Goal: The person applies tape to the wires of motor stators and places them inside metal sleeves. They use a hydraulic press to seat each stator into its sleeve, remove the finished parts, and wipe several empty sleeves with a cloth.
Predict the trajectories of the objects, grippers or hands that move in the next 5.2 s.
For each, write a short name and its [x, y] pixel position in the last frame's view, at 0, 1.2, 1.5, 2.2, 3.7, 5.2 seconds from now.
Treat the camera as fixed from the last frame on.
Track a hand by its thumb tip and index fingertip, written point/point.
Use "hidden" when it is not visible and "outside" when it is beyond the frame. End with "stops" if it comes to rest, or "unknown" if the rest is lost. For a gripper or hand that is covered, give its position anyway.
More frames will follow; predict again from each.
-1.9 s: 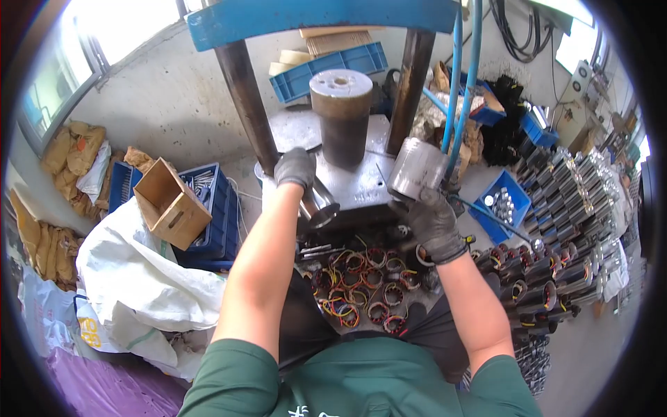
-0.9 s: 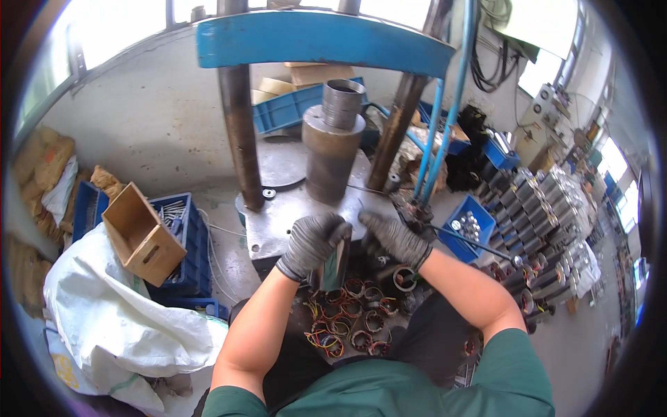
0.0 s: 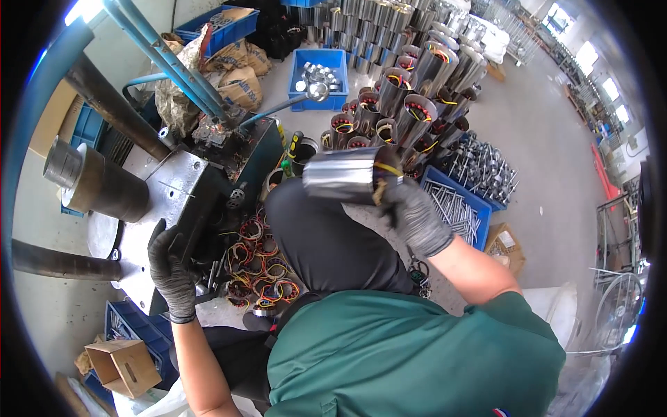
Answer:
motor stator with red, yellow and blue wires: hidden hidden hidden [282, 219] [192, 235] [163, 232]
left hand: [176, 246]/[167, 230] [218, 259]/[214, 251] [196, 245]/[190, 236] [207, 243]/[203, 234] [131, 259]/[120, 255] [174, 244]/[143, 231]
right hand: [389, 196]/[380, 190] [371, 156]/[365, 158] [230, 208]/[224, 201] [292, 227]/[283, 217] [187, 223]/[182, 225] [168, 204]/[159, 223]

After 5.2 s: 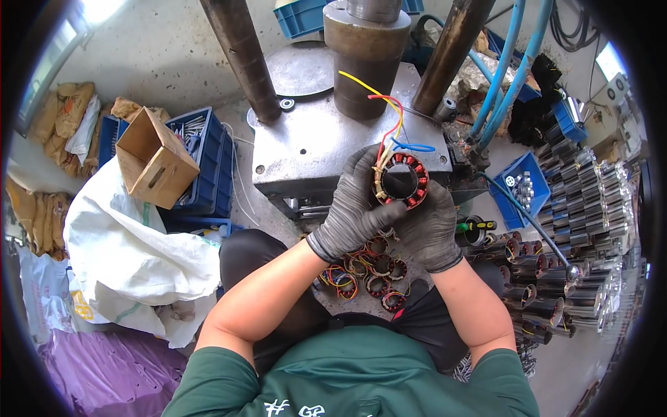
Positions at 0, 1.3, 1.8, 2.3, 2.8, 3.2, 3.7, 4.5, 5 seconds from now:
motor stator with red, yellow and blue wires: [401, 180] [394, 204] [396, 200] [391, 208] [384, 211] [388, 205] [414, 215] outside outside
left hand: [402, 205]/[380, 150] [391, 205]/[399, 191] [389, 214]/[397, 194] [389, 212]/[399, 184] [378, 206]/[386, 184] [385, 203]/[385, 175] [387, 242]/[414, 199] [363, 21]/[346, 5] outside
right hand: [440, 179]/[399, 167] [410, 185]/[391, 182] [392, 212]/[388, 178] [383, 227]/[382, 184] [389, 216]/[390, 189] [384, 218]/[387, 189] [420, 203]/[407, 204] [460, 159]/[437, 157] [450, 161]/[426, 159]

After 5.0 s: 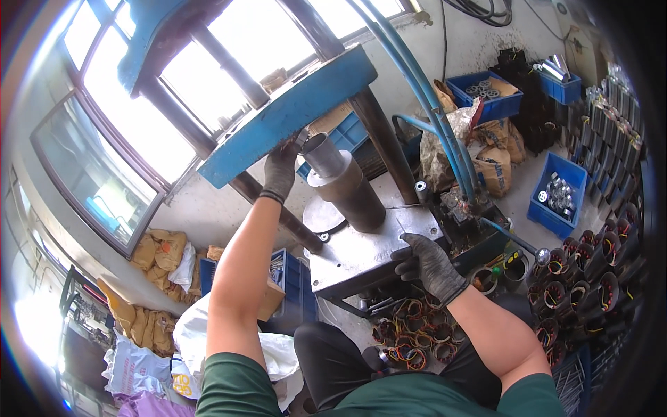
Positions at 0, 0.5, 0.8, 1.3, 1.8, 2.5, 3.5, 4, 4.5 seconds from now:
motor stator with red, yellow and blue wires: [295, 138] [311, 139] [312, 137] [315, 139] stops
shiny steel sleeve: hidden hidden hidden hidden hidden hidden [324, 400] [304, 314] [283, 230]
press lever with ball knob: [512, 236] [512, 236] [512, 236] [512, 236] [512, 236] [512, 236] [507, 227] [496, 187] [493, 191]
left hand: [296, 141]/[290, 136] [311, 137]/[306, 131] [314, 136]/[308, 128] [314, 135]/[311, 133] [316, 152]/[306, 138] [299, 296]/[304, 293] [331, 401]/[321, 399] [291, 324]/[290, 323] [275, 237]/[288, 220]
right hand: [410, 235]/[403, 240] [403, 241]/[399, 246] [400, 244]/[397, 249] [396, 250]/[392, 254] [396, 254]/[393, 253] [412, 263]/[412, 245] [547, 221]/[553, 202] [513, 131]/[530, 112] [513, 142]/[530, 121]

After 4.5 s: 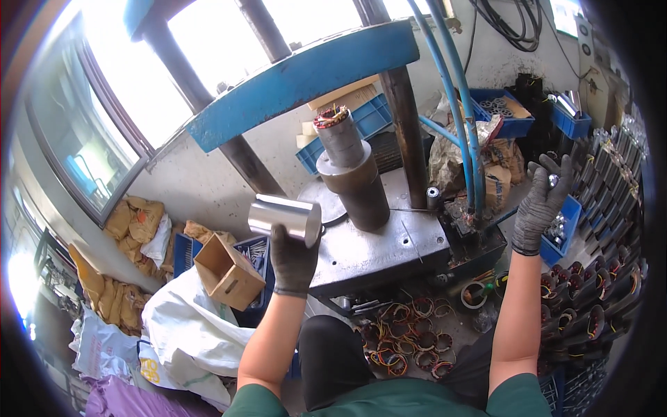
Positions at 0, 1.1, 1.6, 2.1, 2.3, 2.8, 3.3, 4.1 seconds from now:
shiny steel sleeve: [285, 219] [287, 113] [304, 90] [320, 91] [319, 93] [321, 93] [325, 98] [329, 94]
press lever with ball knob: [512, 212] [509, 217] [508, 219] [509, 218] [511, 217] [520, 237] [510, 264] [504, 275]
left hand: [275, 227]/[290, 207] [289, 105]/[292, 108] [313, 88]/[308, 87] [335, 95]/[309, 85] [334, 96]/[307, 88] [342, 108]/[310, 99] [356, 129]/[326, 119] [357, 129]/[331, 119]
right hand: [543, 170]/[562, 155] [539, 172]/[556, 157] [539, 173]/[555, 158] [541, 172]/[556, 158] [547, 171]/[552, 159] [543, 206]/[544, 177] [519, 319]/[525, 304] [513, 327]/[524, 325]

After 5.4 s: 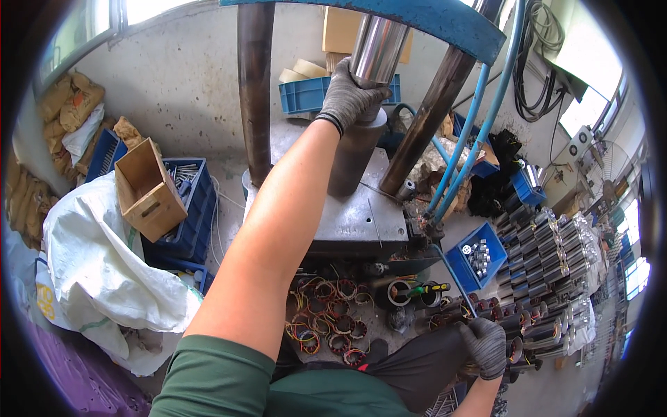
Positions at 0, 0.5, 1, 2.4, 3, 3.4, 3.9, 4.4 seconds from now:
shiny steel sleeve: [378, 50] [379, 53] [378, 52] [369, 66] [368, 70] [367, 74] stops
press lever with ball knob: [457, 284] [481, 236] [458, 281] [460, 285] [465, 277] stops
left hand: [391, 96]/[358, 62] [390, 96]/[358, 60] [391, 95]/[358, 56] [385, 88]/[358, 66] [386, 89]/[358, 67] [385, 91]/[358, 72] [383, 94]/[357, 77] [383, 96]/[357, 80]
right hand: [464, 330]/[470, 330] [525, 196]/[530, 188] [465, 332]/[468, 321] [462, 330]/[468, 331] [476, 322]/[475, 313] stops

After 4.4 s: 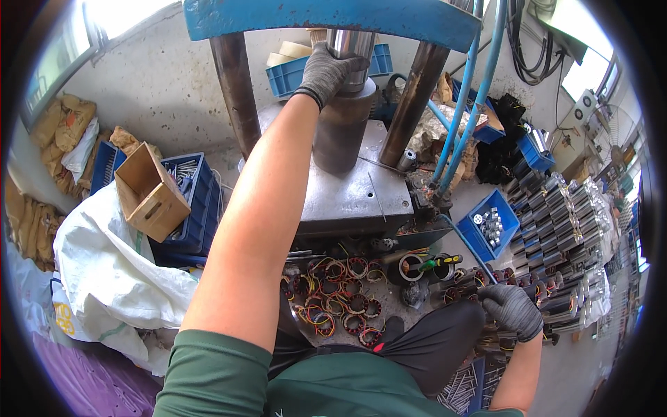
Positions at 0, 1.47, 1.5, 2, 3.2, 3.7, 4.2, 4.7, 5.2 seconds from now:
dull grey metal spacer cylinder: [354, 81] [354, 81] [354, 81] [354, 81] [346, 200] [328, 210] [310, 216] [303, 215] [303, 222]
shiny steel sleeve: [351, 49] [352, 49] [352, 49] [352, 50] [317, 178] [303, 185] [291, 196] [289, 195] [291, 202]
press lever with ball knob: [472, 251] [472, 245] [472, 245] [494, 201] [490, 246] stops
left hand: [369, 66]/[341, 53] [371, 66]/[340, 54] [371, 66]/[340, 54] [369, 67]/[339, 44] [329, 177]/[320, 183] [287, 161]/[273, 165] [284, 163]/[279, 161] [279, 152]/[271, 155] [293, 155]/[278, 156]
right hand: [489, 301]/[485, 291] [499, 287]/[493, 278] [499, 287]/[492, 278] [533, 152]/[528, 145] [384, 261]/[393, 225] [309, 218]/[334, 184] [291, 225]/[329, 199] [287, 226]/[323, 208] [293, 227]/[320, 222]

